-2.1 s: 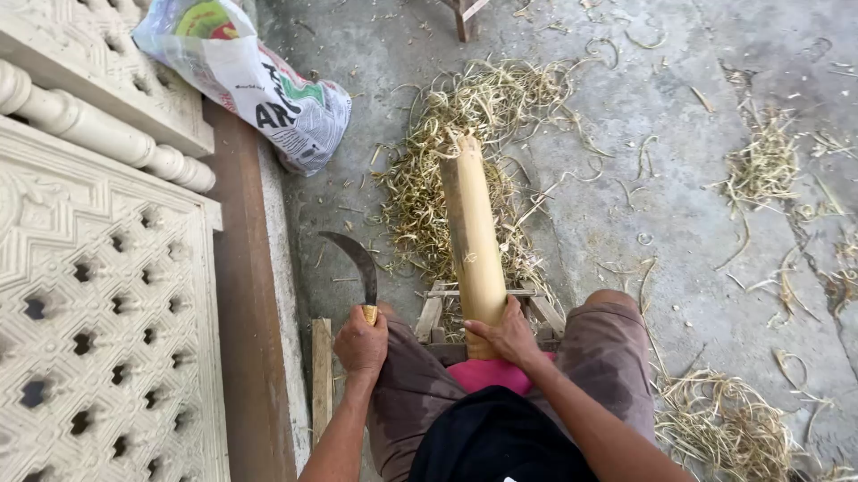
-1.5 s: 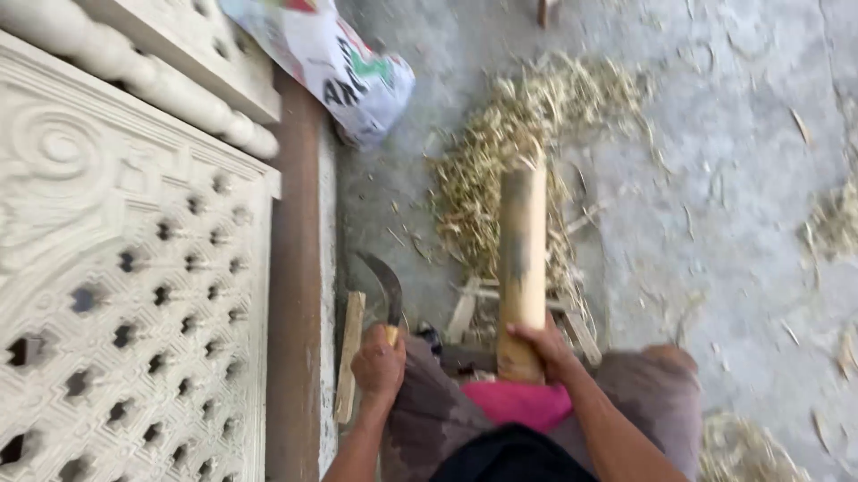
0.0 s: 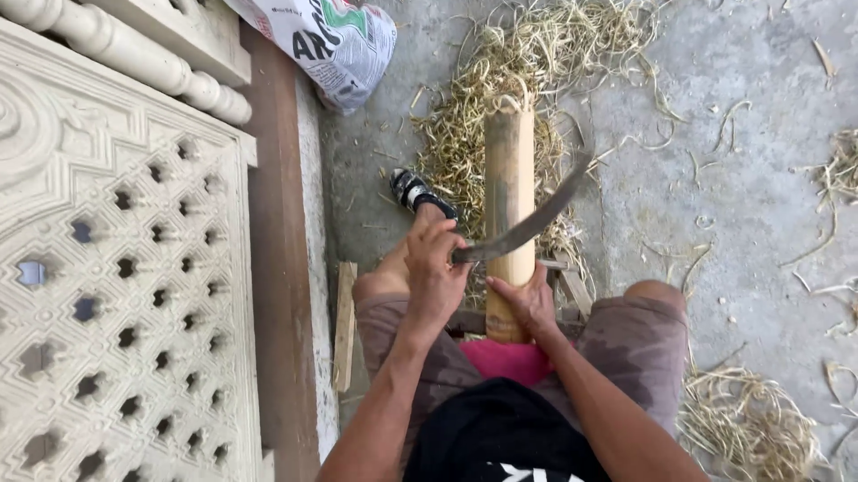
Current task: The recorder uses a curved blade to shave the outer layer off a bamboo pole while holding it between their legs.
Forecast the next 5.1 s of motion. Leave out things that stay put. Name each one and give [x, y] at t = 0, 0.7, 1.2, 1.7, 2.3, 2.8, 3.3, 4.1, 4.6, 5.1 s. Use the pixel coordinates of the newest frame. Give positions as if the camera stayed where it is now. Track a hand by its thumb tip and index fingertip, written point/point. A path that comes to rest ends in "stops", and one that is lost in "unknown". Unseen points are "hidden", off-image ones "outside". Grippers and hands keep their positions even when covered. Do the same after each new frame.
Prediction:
curved sickle blade: [523, 233] [493, 306] [484, 276] [484, 178] [475, 263] [480, 159] [471, 284] [482, 137] [488, 295] [481, 165]
bamboo pole: [509, 222] [489, 226] stops
left hand: [477, 256]/[464, 253] [459, 285]/[455, 285] [453, 248]/[445, 252] [453, 159]/[452, 162] [445, 229]/[438, 236] [451, 127]/[445, 137] [455, 249]/[441, 257] [458, 104]/[449, 117] [463, 259]/[455, 266] [463, 130]/[453, 145]
right hand: [489, 282]/[534, 265] [556, 285]/[547, 297] [555, 249]/[539, 270] [550, 154]/[536, 174] [543, 236]/[532, 262] [544, 127]/[533, 147] [541, 252]/[529, 276] [547, 118]/[531, 133] [554, 270]/[539, 292] [550, 141]/[535, 160]

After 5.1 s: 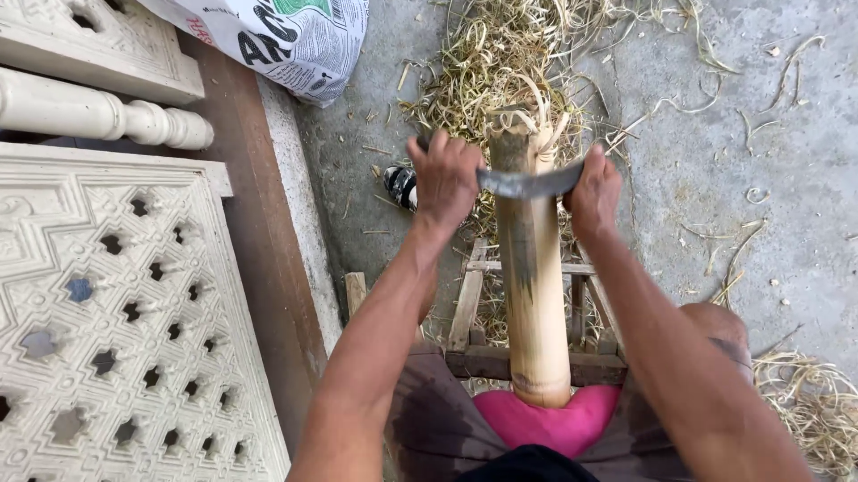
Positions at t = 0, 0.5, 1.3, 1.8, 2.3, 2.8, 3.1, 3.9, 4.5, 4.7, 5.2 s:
curved sickle blade: [512, 185] [523, 336] [517, 217] [516, 178] [520, 358] [518, 294] [514, 210] [532, 357] [526, 288] [523, 229] [530, 170]
left hand: [487, 147]/[475, 165] [493, 306]/[484, 315] [496, 175]/[480, 189] [478, 151]/[479, 155] [490, 328]/[476, 344] [486, 261]/[476, 267] [485, 176]/[476, 186] [498, 324]/[486, 336] [490, 254]/[480, 270] [488, 196]/[479, 211] [492, 148]/[489, 158]
right hand: [600, 145]/[579, 169] [602, 296]/[588, 322] [606, 190]/[581, 211] [602, 134]/[584, 161] [601, 315]/[592, 337] [608, 252]/[588, 274] [609, 162]/[588, 187] [609, 314]/[595, 335] [607, 244]/[592, 266] [610, 178]/[593, 199] [615, 105]/[603, 132]

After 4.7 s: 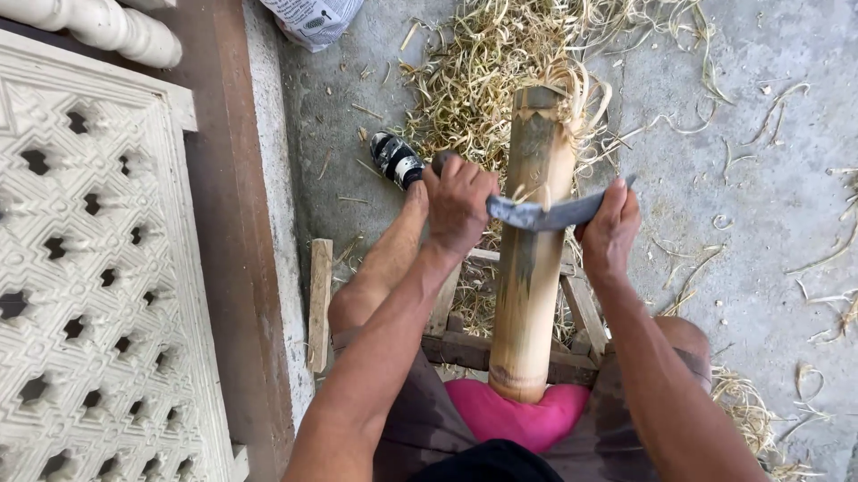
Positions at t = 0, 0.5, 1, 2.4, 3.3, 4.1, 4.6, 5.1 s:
curved sickle blade: [530, 217] [547, 158] [519, 344] [526, 315] [533, 215] [517, 327] [524, 216] [539, 198]
left hand: [503, 177]/[489, 190] [515, 127]/[511, 136] [488, 309]/[475, 322] [489, 292]/[486, 295] [503, 182]/[490, 195] [486, 292]/[472, 306] [492, 187]/[481, 199] [505, 177]/[500, 184]
right hand: [624, 181]/[601, 199] [645, 107]/[625, 133] [602, 313]/[584, 333] [609, 276]/[591, 296] [629, 168]/[606, 193] [601, 291]/[585, 309] [618, 163]/[600, 188] [634, 148]/[613, 171]

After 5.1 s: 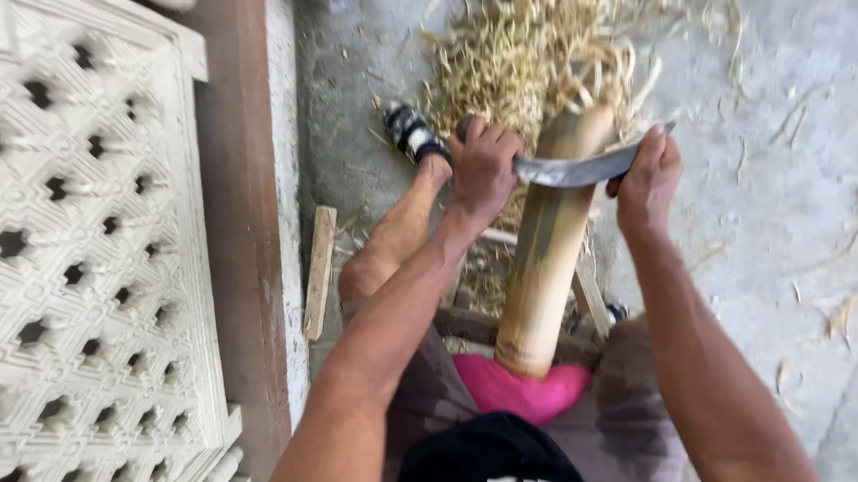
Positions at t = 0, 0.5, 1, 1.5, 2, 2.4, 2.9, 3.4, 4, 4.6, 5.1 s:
curved sickle blade: [556, 173] [529, 292] [549, 194] [573, 133] [598, 5] [504, 94] [517, 147] [508, 342] [522, 221] [555, 96] [513, 322]
bamboo pole: [551, 228] [551, 228] [551, 228] [551, 228] [551, 228] [552, 209] [534, 228] [526, 203] stops
left hand: [523, 148]/[517, 156] [499, 253]/[487, 265] [523, 151]/[506, 166] [542, 78]/[534, 84] outside [517, 148]/[519, 168] [505, 172]/[501, 197] [485, 306]/[472, 315] [500, 181]/[485, 198] [515, 73]/[511, 88] [494, 283]/[482, 293]
right hand: [661, 127]/[635, 150] [621, 263]/[599, 281] [654, 163]/[624, 186] [689, 82]/[659, 110] outside [506, 269]/[582, 226] [514, 297]/[539, 263] [586, 314]/[565, 331] [620, 191]/[593, 212] [665, 63]/[637, 94] [596, 302]/[574, 319]

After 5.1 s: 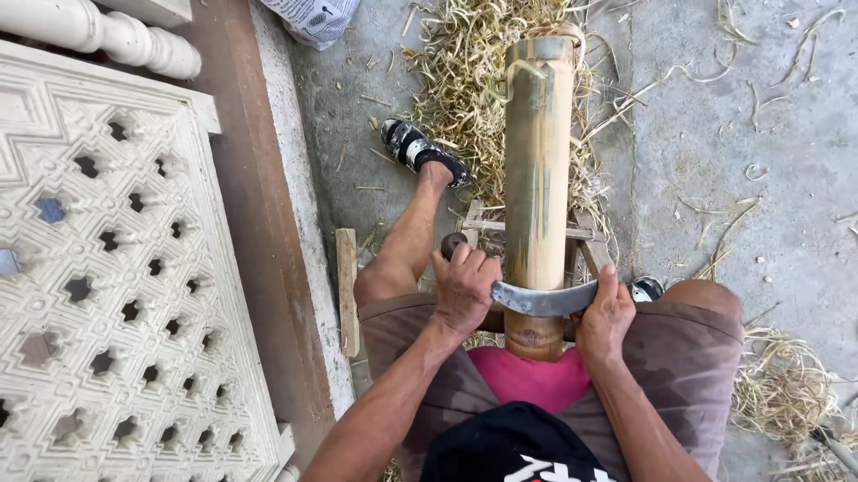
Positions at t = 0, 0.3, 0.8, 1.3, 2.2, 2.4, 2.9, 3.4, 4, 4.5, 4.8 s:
curved sickle blade: [528, 301] [529, 283] [529, 226] [533, 136] [530, 250] [529, 208] [529, 108] [534, 173] [534, 218] [532, 95] [537, 95]
left hand: [500, 264]/[490, 276] [500, 247]/[491, 257] [499, 186]/[490, 195] [505, 92]/[491, 104] [502, 217]/[494, 224] [505, 171]/[495, 183] [503, 61]/[490, 76] [512, 134]/[501, 145] [508, 181]/[499, 190] [507, 44]/[496, 57] [504, 59]/[500, 70]
right hand: [611, 269]/[592, 291] [614, 255]/[592, 275] [619, 190]/[596, 213] [632, 90]/[609, 119] [616, 221]/[595, 242] [620, 178]/[595, 200] [625, 70]/[601, 93] [625, 134]/[603, 161] [620, 190]/[599, 211] [631, 54]/[604, 81] [633, 52]/[609, 80]

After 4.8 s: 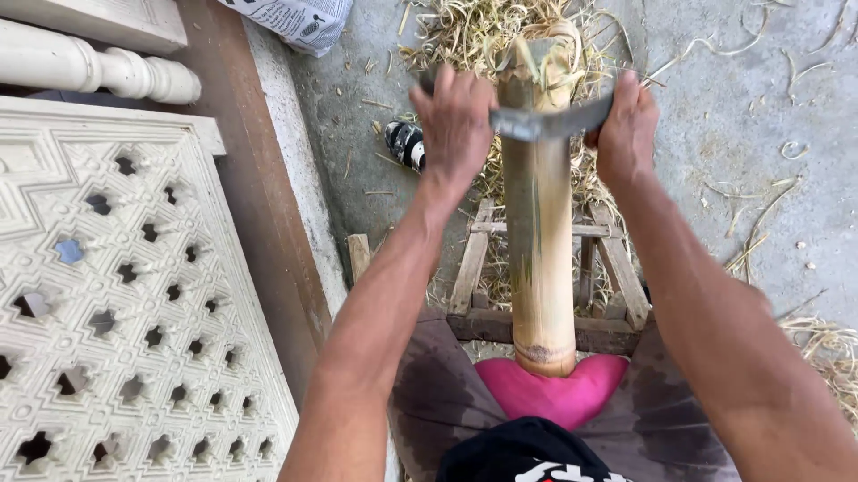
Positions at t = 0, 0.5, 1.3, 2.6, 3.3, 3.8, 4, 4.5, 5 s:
curved sickle blade: [530, 126] [532, 256] [523, 171] [531, 303] [538, 93] [537, 316] [533, 278] [533, 173] [536, 195]
left hand: [491, 93]/[487, 105] [502, 213]/[492, 226] [488, 147]/[485, 161] [488, 269]/[481, 283] [491, 86]/[489, 99] [494, 282]/[485, 297] [494, 244]/[484, 262] [485, 145]/[484, 160] [490, 181]/[491, 191]
right hand: [635, 73]/[611, 103] [629, 213]/[605, 234] [627, 114]/[607, 140] [620, 255]/[608, 278] [648, 25]/[630, 62] [621, 267]/[610, 289] [621, 221]/[606, 245] [634, 98]/[617, 129] [629, 138]/[614, 168]

